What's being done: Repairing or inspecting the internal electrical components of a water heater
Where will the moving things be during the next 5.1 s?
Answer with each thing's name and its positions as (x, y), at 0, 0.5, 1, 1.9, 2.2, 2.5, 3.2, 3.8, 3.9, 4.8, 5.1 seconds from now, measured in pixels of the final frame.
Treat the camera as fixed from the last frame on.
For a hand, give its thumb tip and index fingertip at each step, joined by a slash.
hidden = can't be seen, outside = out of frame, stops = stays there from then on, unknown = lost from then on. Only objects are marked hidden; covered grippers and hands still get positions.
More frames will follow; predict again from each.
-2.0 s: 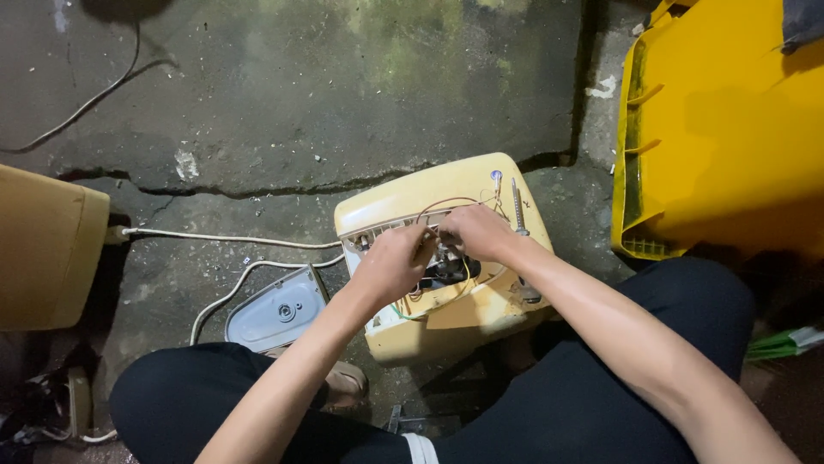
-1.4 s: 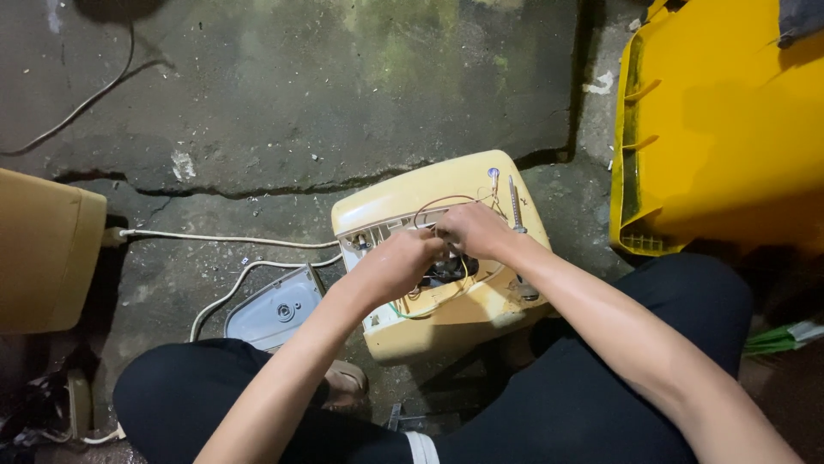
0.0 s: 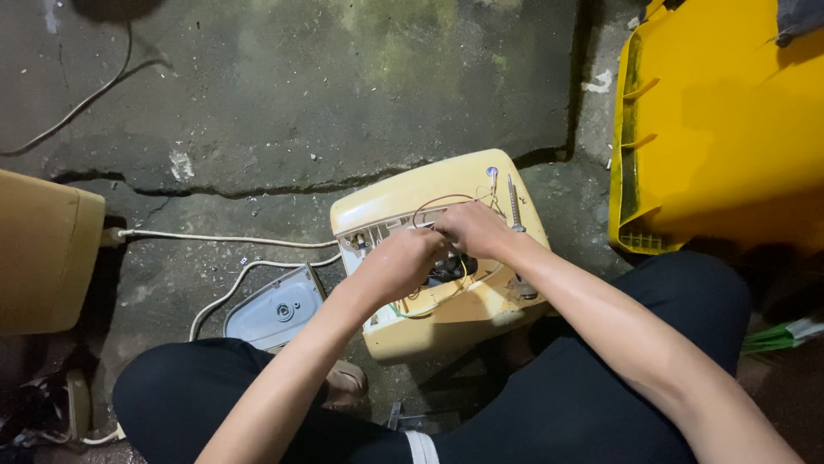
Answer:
left hand: (436, 253)/(439, 258) (429, 244)/(427, 249) (428, 244)/(428, 243) (437, 247)/(441, 250) (432, 262)/(443, 273) (423, 239)/(429, 239) (429, 238)/(424, 243) (431, 240)/(426, 248) (427, 238)/(425, 246) (426, 252)/(443, 258) (433, 251)/(429, 256)

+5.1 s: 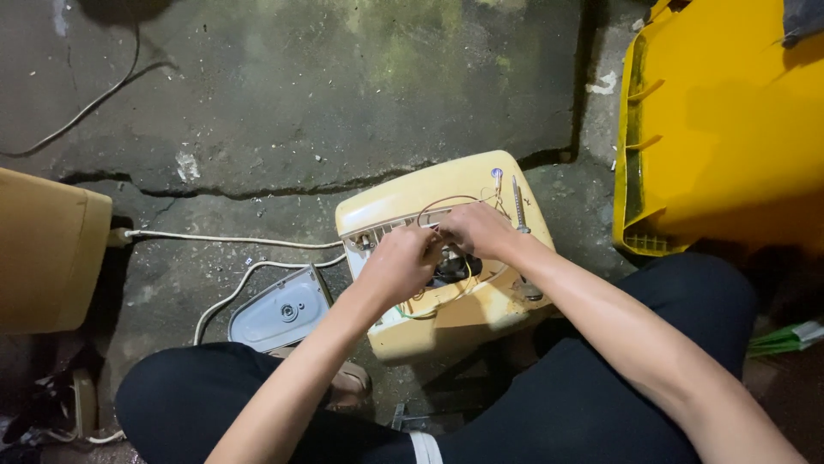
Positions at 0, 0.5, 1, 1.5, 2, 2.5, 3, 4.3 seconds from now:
left hand: (436, 251)/(432, 257) (436, 250)/(430, 257) (442, 240)/(435, 249) (446, 241)/(443, 247) (442, 254)/(449, 260) (425, 240)/(428, 243) (419, 243)/(423, 231) (441, 256)/(443, 266)
right hand: (449, 242)/(451, 239) (449, 241)/(452, 240) (449, 243)/(453, 243) (449, 242)/(456, 237) (452, 237)/(457, 237) (455, 232)/(456, 235) (472, 240)/(464, 233) (451, 241)/(453, 239)

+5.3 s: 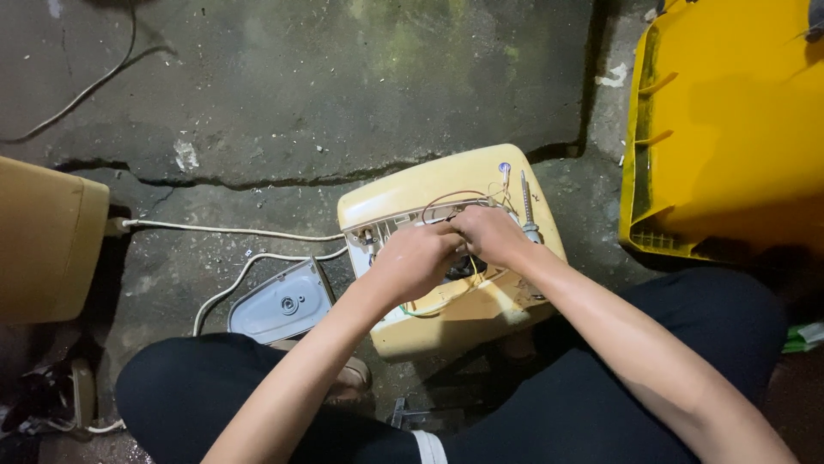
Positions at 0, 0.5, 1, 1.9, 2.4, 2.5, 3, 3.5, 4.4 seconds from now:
left hand: (456, 253)/(453, 258) (467, 255)/(466, 262) (454, 258)/(461, 266) (437, 264)/(432, 252) (435, 263)/(430, 251) (437, 262)/(431, 250) (436, 262)/(432, 251) (436, 260)/(431, 249) (440, 248)/(441, 241)
right hand: (456, 245)/(461, 238) (464, 243)/(464, 240) (463, 246)/(456, 243) (483, 253)/(482, 241) (479, 251)/(479, 243) (479, 250)/(479, 243) (478, 250)/(481, 243) (478, 252)/(479, 246) (449, 243)/(448, 240)

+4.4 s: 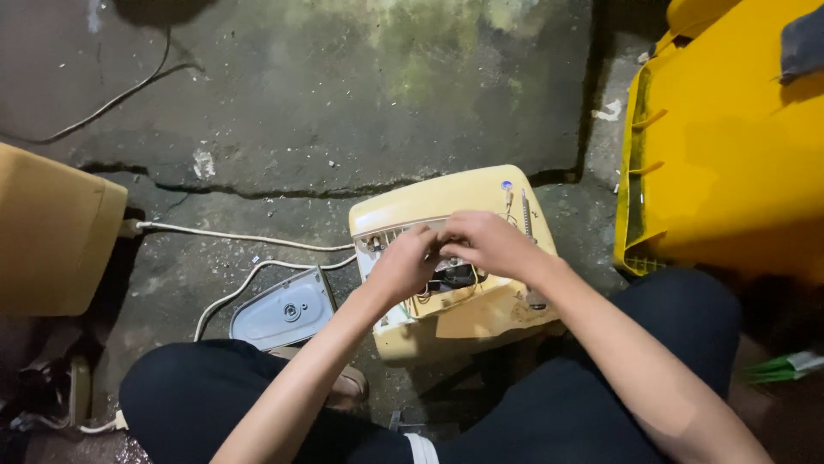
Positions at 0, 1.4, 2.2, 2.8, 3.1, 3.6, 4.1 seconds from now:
thin reddish-brown wire: (438, 241) (456, 232) (451, 236) stops
left hand: (439, 256)/(439, 250) (456, 261)/(448, 251) (437, 279)/(428, 265) (439, 276)/(429, 267) stops
right hand: (447, 251)/(447, 247) (463, 236)/(463, 234) (476, 228)/(471, 226) (471, 236)/(472, 236) (467, 241)/(472, 242) (469, 240)/(465, 244) (461, 235)/(462, 237)

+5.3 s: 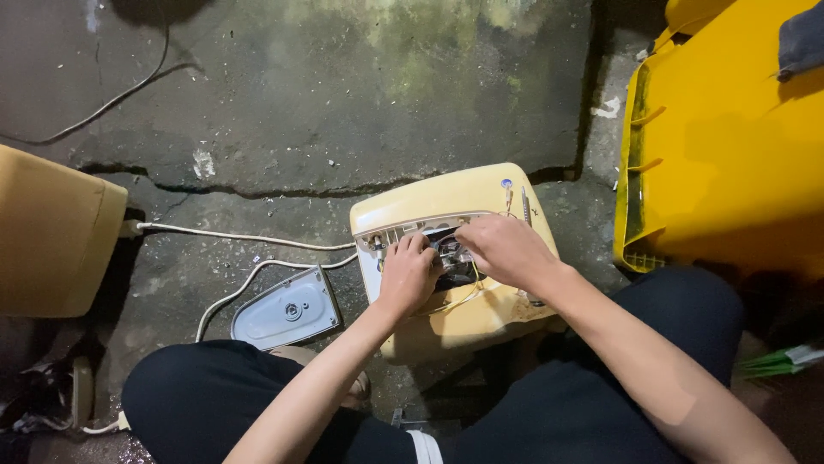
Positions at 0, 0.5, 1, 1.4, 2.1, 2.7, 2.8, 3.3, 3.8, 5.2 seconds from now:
left hand: (439, 270)/(432, 263) (439, 268)/(432, 259) (440, 268)/(433, 261) (430, 249)/(424, 239) (406, 223)/(403, 218) (439, 259)/(443, 254) (440, 256)/(442, 256) (445, 255)/(448, 250) (449, 250)/(452, 247) (432, 266)/(425, 253)
right hand: (465, 240)/(465, 244) (481, 231)/(473, 224) (482, 238)/(474, 239) (485, 225)/(475, 221) (481, 226)/(474, 225) (460, 232)/(454, 233) (461, 233)/(456, 236) (460, 236)/(455, 243) (460, 234)/(455, 241) (473, 234)/(459, 235)

